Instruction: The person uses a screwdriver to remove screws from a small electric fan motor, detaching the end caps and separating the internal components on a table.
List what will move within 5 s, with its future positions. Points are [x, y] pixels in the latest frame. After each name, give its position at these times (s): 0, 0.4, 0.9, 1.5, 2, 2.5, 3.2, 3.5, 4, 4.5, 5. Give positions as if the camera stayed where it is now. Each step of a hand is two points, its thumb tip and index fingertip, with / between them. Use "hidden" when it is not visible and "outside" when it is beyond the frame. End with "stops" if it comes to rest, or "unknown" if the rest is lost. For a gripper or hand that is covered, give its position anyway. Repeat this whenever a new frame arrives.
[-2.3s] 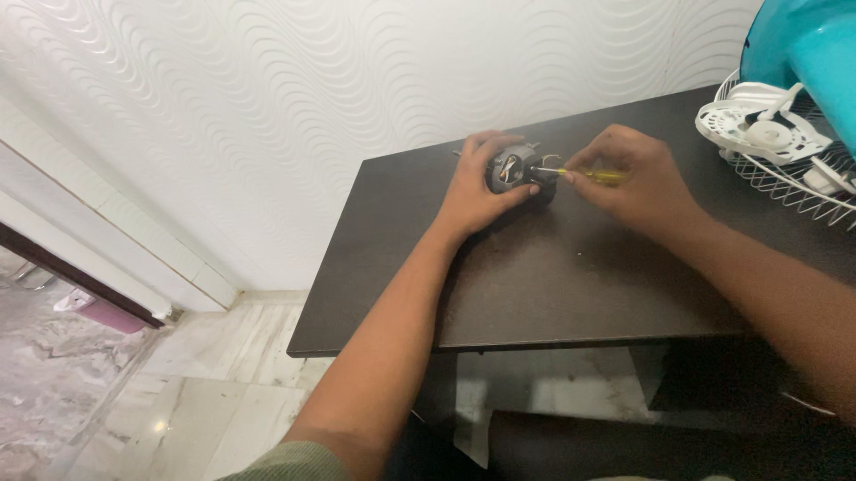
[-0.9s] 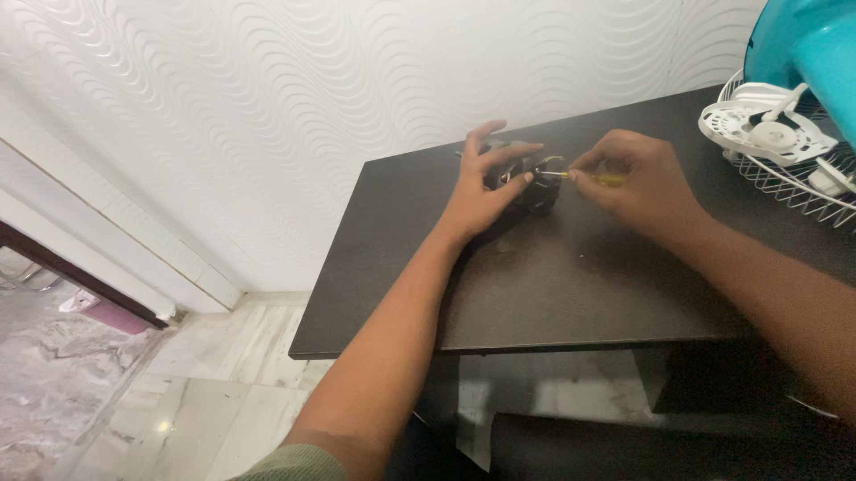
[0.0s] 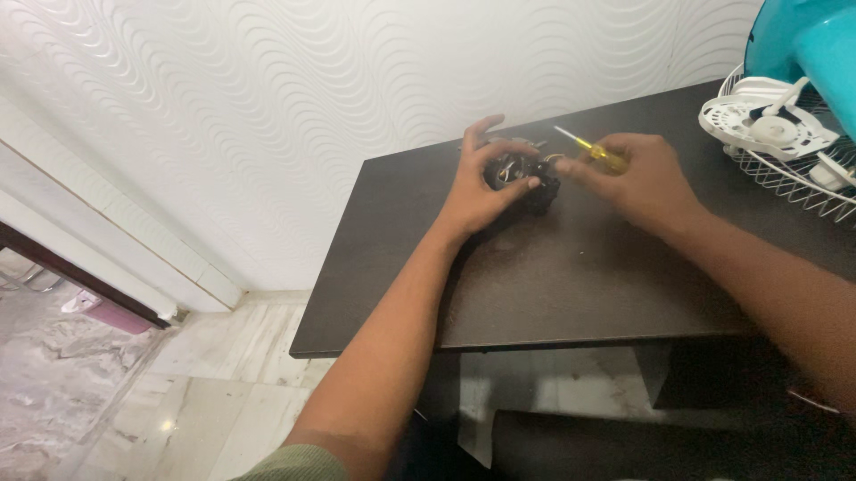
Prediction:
grey metal fan motor: [511, 170] [509, 168] [511, 167] [517, 161] [518, 161] [519, 162] [523, 158] [525, 158] [523, 158] stops
yellow-handled screwdriver: [595, 151] [571, 164] [577, 161] [595, 146] [592, 148] [586, 135] [596, 149] [592, 151] [587, 150] [580, 154] [665, 103]
black plastic motor end cap: [543, 186] [540, 185] [551, 179] [564, 168] [565, 167] [565, 171] [571, 187] [570, 190] [567, 189] [568, 189] [562, 182]
left hand: [535, 183]/[532, 157] [524, 166]/[530, 153] [524, 165]/[530, 148] [551, 161]/[542, 154] [555, 161]/[546, 154] [549, 164]/[545, 159] [564, 174]/[558, 170] [563, 177]/[560, 176] [557, 178]/[551, 183] [558, 176]/[554, 179] [549, 176]/[544, 177]
right hand: [567, 170]/[589, 168] [550, 189]/[580, 196] [564, 184]/[583, 181] [574, 171]/[593, 164] [568, 180]/[593, 164] [588, 145]/[599, 158] [570, 175]/[582, 165] [571, 178]/[580, 169] [567, 179]/[580, 168] [570, 178]/[578, 170] [626, 147]/[638, 145]

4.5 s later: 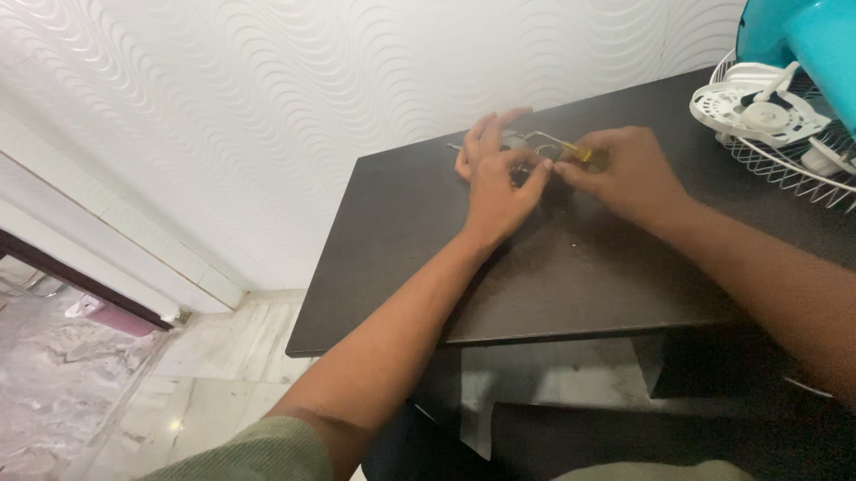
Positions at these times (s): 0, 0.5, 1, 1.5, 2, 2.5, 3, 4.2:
grey metal fan motor: [514, 155] [509, 158] [504, 163] [505, 163] [503, 164] [497, 162] [502, 160] [432, 156]
yellow-handled screwdriver: [570, 148] [654, 95] [639, 99] [608, 144] [612, 108] [602, 166] [594, 176] [569, 171]
black plastic motor end cap: [558, 183] [552, 177] [547, 181] [547, 179] [545, 179] [563, 193] [556, 177] [542, 169]
small metal screw: [552, 164] hidden hidden hidden [619, 160] hidden hidden hidden
left hand: [548, 170]/[544, 174] [539, 171]/[535, 172] [533, 170]/[527, 170] [532, 171]/[529, 167] [534, 167]/[531, 163] [516, 151]/[495, 119] [527, 173]/[488, 133] [391, 156]/[447, 139]
right hand: [560, 172]/[568, 164] [616, 140]/[628, 137] [629, 139]/[627, 129] [628, 161]/[629, 151] [592, 138]/[595, 129] [587, 190]/[590, 174] [592, 186]/[588, 163] [558, 173]/[558, 161]

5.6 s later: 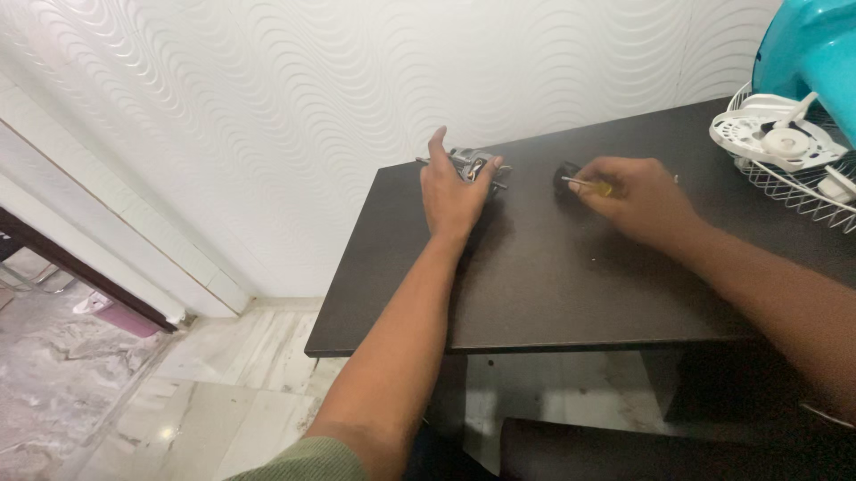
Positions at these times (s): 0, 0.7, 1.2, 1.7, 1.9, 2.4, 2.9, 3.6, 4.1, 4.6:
grey metal fan motor: [469, 170] [473, 174] [481, 173] [486, 172] [489, 169] [478, 132] [430, 139] [472, 139] [503, 170] [504, 171]
yellow-handled screwdriver: [594, 186] [592, 185] [592, 186] [594, 184] [604, 166] [608, 162] [591, 172] [598, 146] [608, 154] [589, 195]
left hand: [501, 165]/[440, 131] [437, 186]/[440, 171] [476, 214]/[460, 140] [495, 211]/[469, 148] [503, 207]/[474, 140] [477, 133]/[473, 126] [390, 143]/[450, 133] [502, 157]/[459, 117] [518, 207]/[497, 146] [525, 201]/[497, 146]
right hand: [576, 192]/[579, 188] [572, 191]/[576, 187] [570, 193]/[576, 189] [572, 193]/[579, 187] [579, 186]/[584, 184] [578, 175]/[583, 164] [578, 184]/[593, 160] [604, 161]/[589, 136] [595, 166]/[600, 152] [573, 209]/[581, 172]

